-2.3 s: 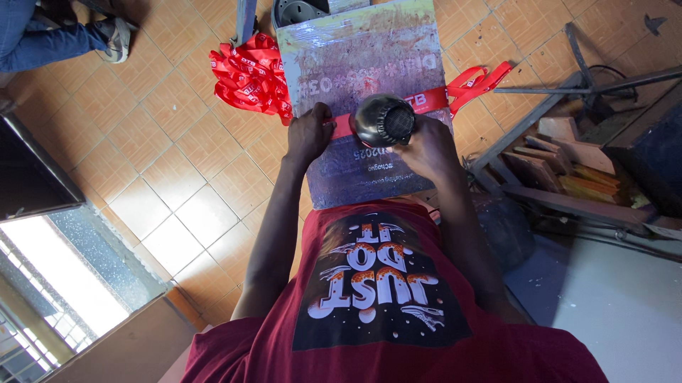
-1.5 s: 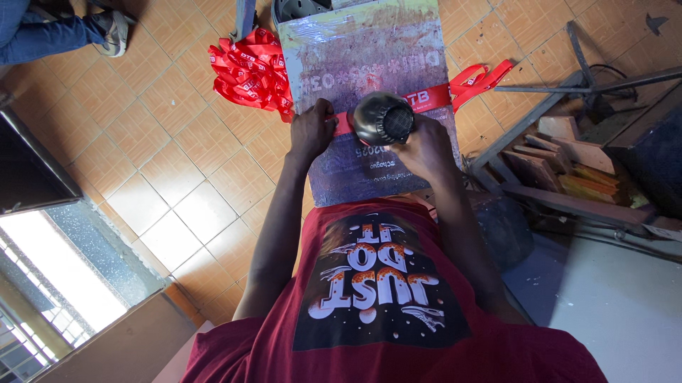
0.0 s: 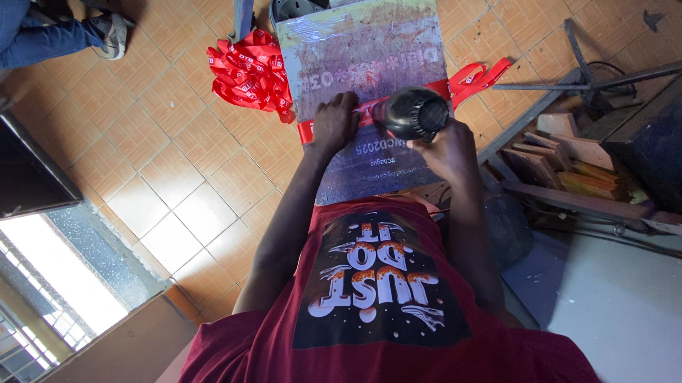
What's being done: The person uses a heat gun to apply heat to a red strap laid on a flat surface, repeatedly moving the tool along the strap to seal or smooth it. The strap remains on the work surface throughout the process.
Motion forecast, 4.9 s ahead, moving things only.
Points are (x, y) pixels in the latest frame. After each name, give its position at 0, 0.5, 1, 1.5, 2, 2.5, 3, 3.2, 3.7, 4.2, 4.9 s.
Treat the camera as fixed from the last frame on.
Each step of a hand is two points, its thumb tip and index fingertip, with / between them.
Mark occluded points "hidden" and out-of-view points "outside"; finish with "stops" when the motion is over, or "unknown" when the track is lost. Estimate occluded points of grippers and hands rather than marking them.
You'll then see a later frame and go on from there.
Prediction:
black heat gun: (416, 114) (420, 106) (394, 114) (379, 120) (405, 109) (401, 107) (417, 110) (433, 104) (383, 110) (407, 112) (416, 109)
red printed strap: (368, 112) (357, 116) (351, 119) (338, 122) (354, 114) (353, 116) (368, 111) (367, 110) (344, 122) (357, 117) (361, 116)
left hand: (357, 117)/(351, 105) (310, 124)/(310, 117) (329, 118)/(324, 109) (326, 113)/(322, 109) (325, 112)/(321, 108) (324, 110)/(320, 108) (354, 112)/(351, 102) (337, 112)/(335, 106) (327, 119)/(322, 111) (331, 115)/(321, 107) (332, 116)/(321, 107)
right hand: (413, 141)/(421, 134) (418, 133)/(428, 125) (395, 141)/(407, 134) (382, 149)/(395, 140) (399, 137)/(415, 132) (402, 134)/(413, 126) (412, 136)/(427, 129) (426, 134)/(440, 127) (388, 135)/(400, 125) (407, 137)/(422, 131) (416, 135)/(431, 130)

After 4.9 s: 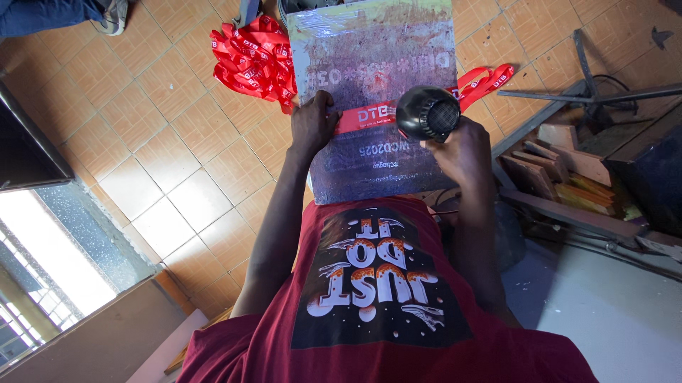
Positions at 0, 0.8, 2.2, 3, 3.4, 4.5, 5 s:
black heat gun: (427, 114) (421, 118) (409, 114) (416, 119) (413, 108) (435, 113) (410, 111)
left hand: (340, 113)/(329, 104) (342, 116)/(332, 106) (339, 117)/(336, 104) (339, 115)/(334, 103) (340, 115)/(334, 103) (347, 115)/(347, 103) (341, 119)/(337, 103)
right hand: (426, 140)/(441, 136) (421, 143)/(435, 139) (409, 142)/(421, 134) (412, 148)/(426, 141) (414, 135)/(427, 129) (431, 143)/(445, 137) (412, 138)/(424, 131)

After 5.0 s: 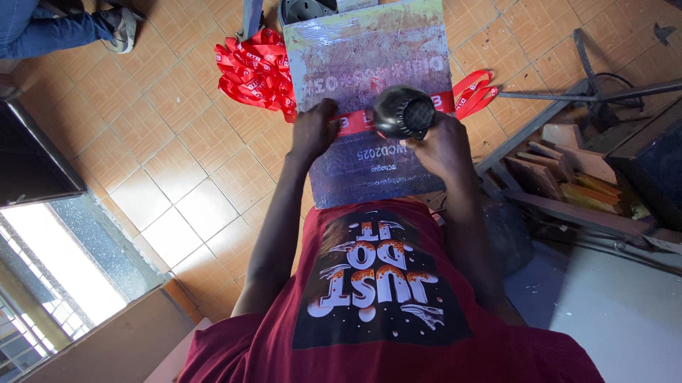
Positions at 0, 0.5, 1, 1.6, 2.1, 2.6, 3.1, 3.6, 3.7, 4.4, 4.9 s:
black heat gun: (403, 113) (423, 106) (405, 115) (399, 124) (435, 113) (420, 117) (423, 108) (431, 113) (435, 113) (425, 124) (428, 110)
red printed strap: (359, 121) (372, 117) (361, 121) (354, 122) (373, 117) (370, 113) (364, 119) stops
left hand: (338, 123)/(333, 109) (347, 117)/(340, 104) (344, 116)/(339, 105) (346, 116)/(340, 104) (346, 123)/(343, 108) (354, 114)/(354, 102) (323, 120)/(321, 108) (337, 117)/(334, 105) (335, 115)/(334, 104) (331, 112)/(335, 105) (330, 112)/(334, 104)
right hand: (406, 139)/(417, 132) (422, 136)/(434, 131) (406, 142)/(419, 135) (402, 150)/(413, 140) (430, 141)/(444, 136) (418, 146)/(433, 137) (421, 136)/(433, 128) (429, 140)/(443, 134) (433, 141)/(448, 135) (422, 150)/(436, 143) (425, 139)/(438, 134)

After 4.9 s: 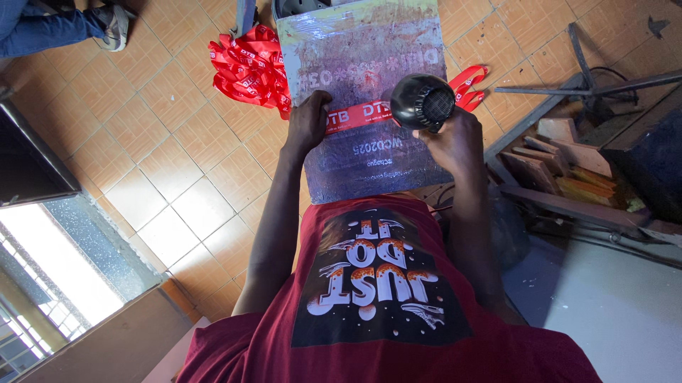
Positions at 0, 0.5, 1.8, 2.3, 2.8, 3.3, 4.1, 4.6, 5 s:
black heat gun: (422, 102) (410, 112) (406, 106) (430, 111) (403, 118) (423, 100) (427, 109) (428, 105) (394, 106)
left hand: (325, 106)/(329, 98) (327, 116)/(326, 104) (330, 110)/(318, 96) (331, 109)/(317, 96) (330, 111)/(317, 96) (332, 111)/(317, 96) (355, 109)/(349, 95) (311, 117)/(308, 103) (331, 115)/(323, 96)
right hand: (420, 131)/(433, 127) (411, 139)/(426, 133) (404, 134)/(416, 126) (428, 137)/(442, 131) (402, 146)/(416, 137) (419, 130)/(431, 123) (423, 138)/(437, 130) (424, 133)/(436, 125) (397, 135)/(405, 124)

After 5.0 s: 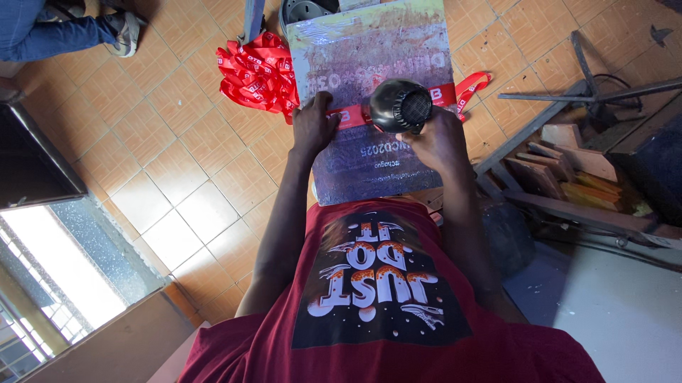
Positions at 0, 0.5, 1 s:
black heat gun: (401, 106) (410, 103) (420, 108)
right hand: (403, 135)/(412, 124) (410, 130)/(423, 126) (419, 136)/(433, 129)

